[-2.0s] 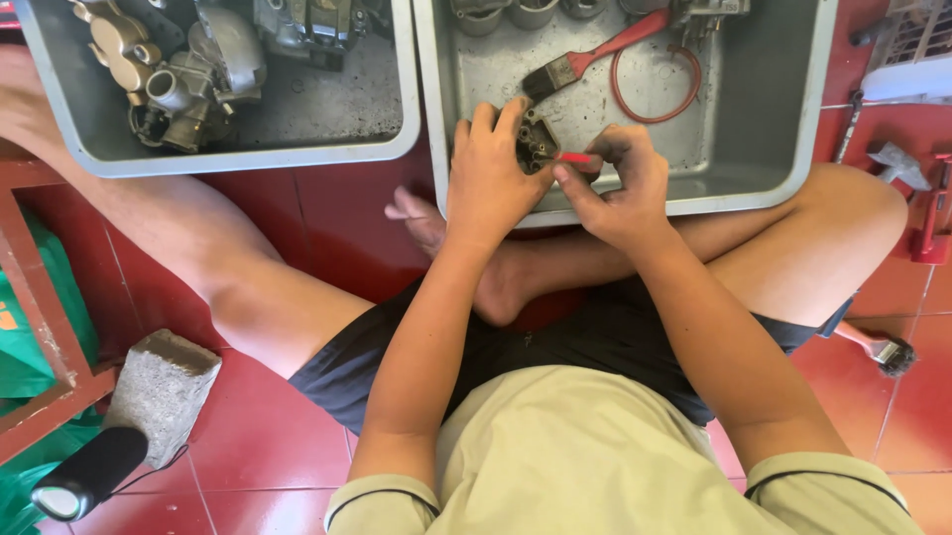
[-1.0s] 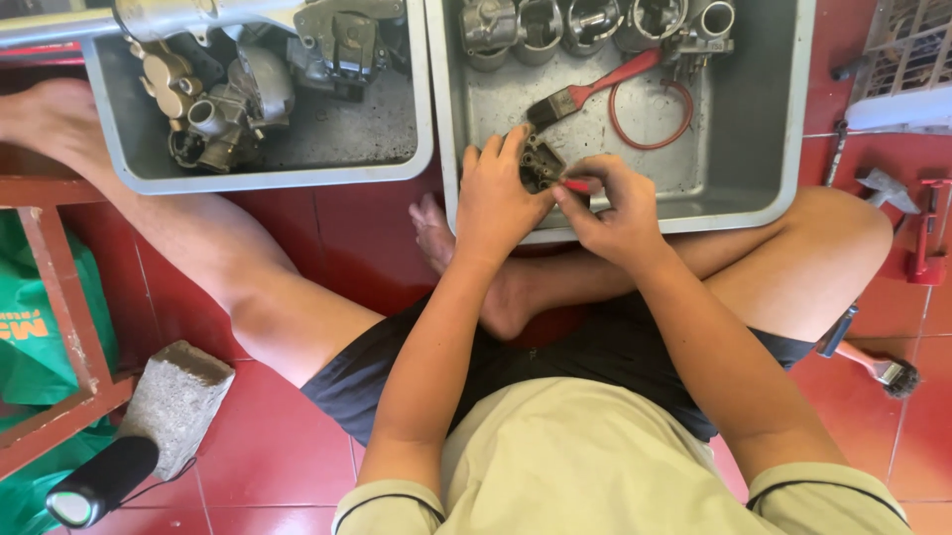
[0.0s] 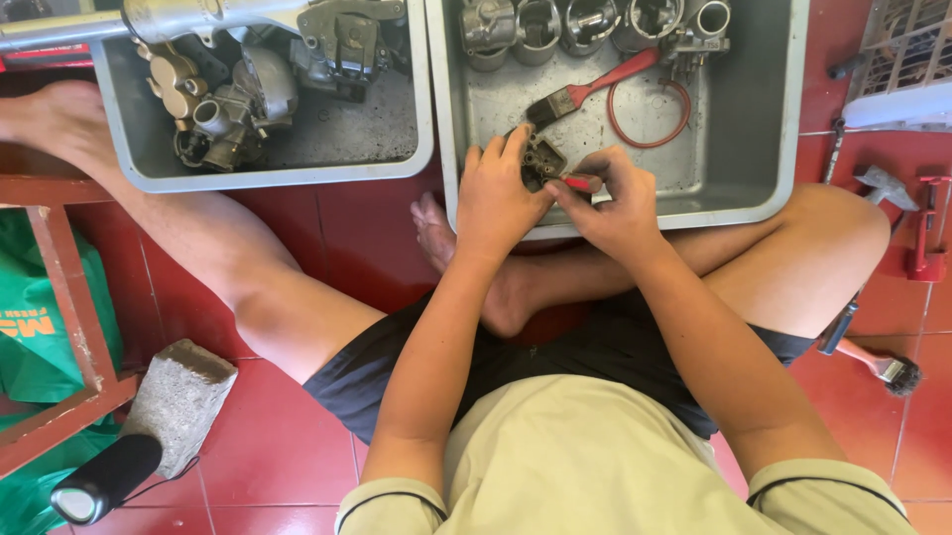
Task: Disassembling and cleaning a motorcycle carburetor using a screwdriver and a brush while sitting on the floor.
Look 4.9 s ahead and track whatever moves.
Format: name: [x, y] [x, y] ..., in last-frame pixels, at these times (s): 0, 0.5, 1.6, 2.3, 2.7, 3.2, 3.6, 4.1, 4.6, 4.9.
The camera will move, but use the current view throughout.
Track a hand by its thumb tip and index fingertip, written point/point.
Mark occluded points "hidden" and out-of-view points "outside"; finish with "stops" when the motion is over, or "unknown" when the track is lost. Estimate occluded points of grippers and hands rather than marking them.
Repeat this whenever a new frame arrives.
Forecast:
red-handled screwdriver: [574, 183] [573, 180] [571, 196] [584, 186] [601, 186] [609, 185] [609, 191] [613, 192] [655, 177] [640, 185]
right hand: [557, 181]/[578, 167] [551, 186]/[576, 157] [547, 192]/[572, 178] [556, 187]/[584, 178] [568, 185]/[595, 174] [580, 179]/[609, 174] [582, 187]/[618, 191] [606, 178]/[633, 196] [692, 156]/[695, 163] [661, 169]/[677, 177]

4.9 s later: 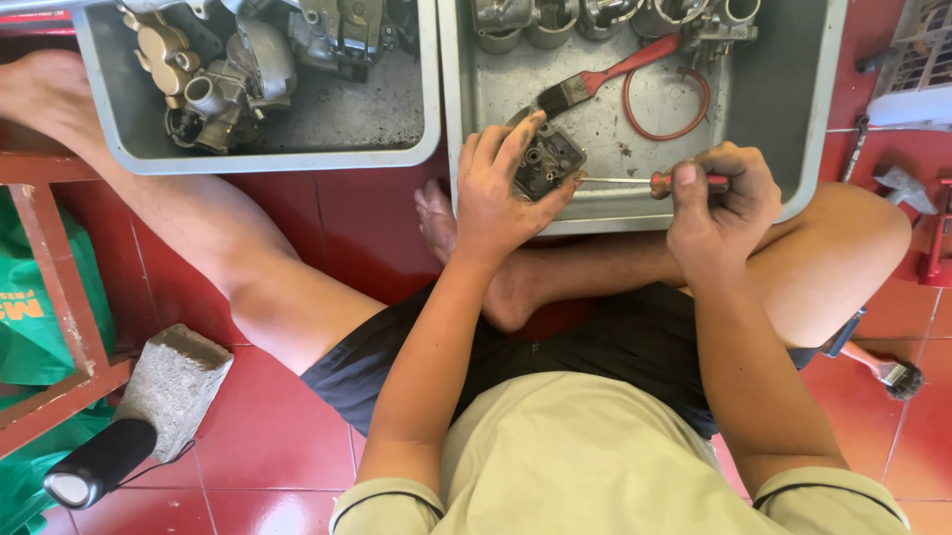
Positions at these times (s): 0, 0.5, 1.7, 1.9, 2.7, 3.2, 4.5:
small dark carburetor body: [546, 158] [543, 158] [535, 151] [536, 148] [527, 145] [526, 145] [532, 151]
red-handled screwdriver: [660, 183] [633, 199] [597, 192] [596, 185] [589, 186] [596, 189] [599, 182]
left hand: [574, 179]/[540, 114] [577, 177]/[540, 116] [552, 182]/[550, 121] [549, 180]/[548, 119] [539, 188]/[546, 121] stops
right hand: [684, 167]/[699, 176] [639, 187]/[661, 203] [591, 196]/[634, 207] [595, 202]/[616, 175] [596, 186]/[619, 192] [594, 204]/[611, 186] [588, 209]/[613, 167]

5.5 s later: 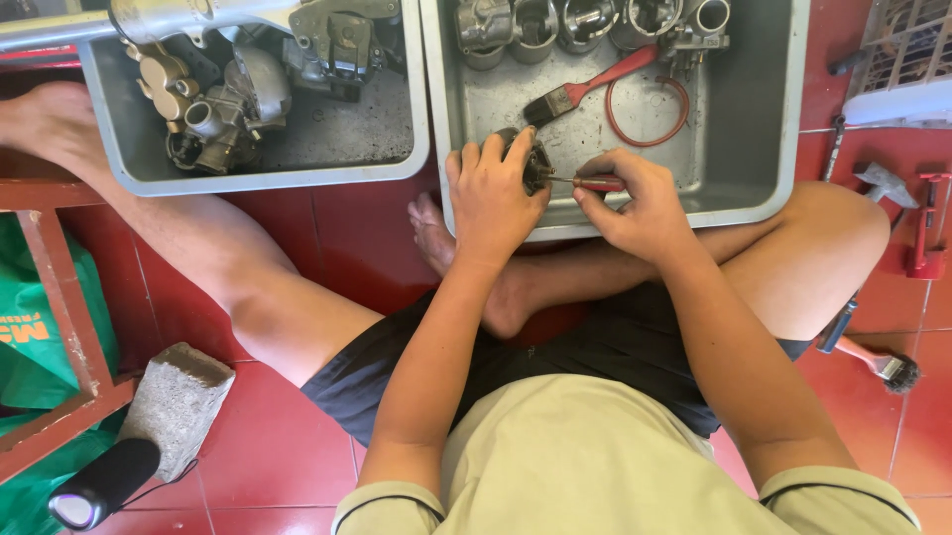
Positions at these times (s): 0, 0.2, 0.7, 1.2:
left hand: [541, 189]/[528, 133] [544, 191]/[531, 127] [555, 183]/[538, 118] [548, 171]/[536, 111]
right hand: [575, 193]/[584, 177] [579, 190]/[599, 181] [577, 175]/[604, 171] [583, 182]/[605, 135]

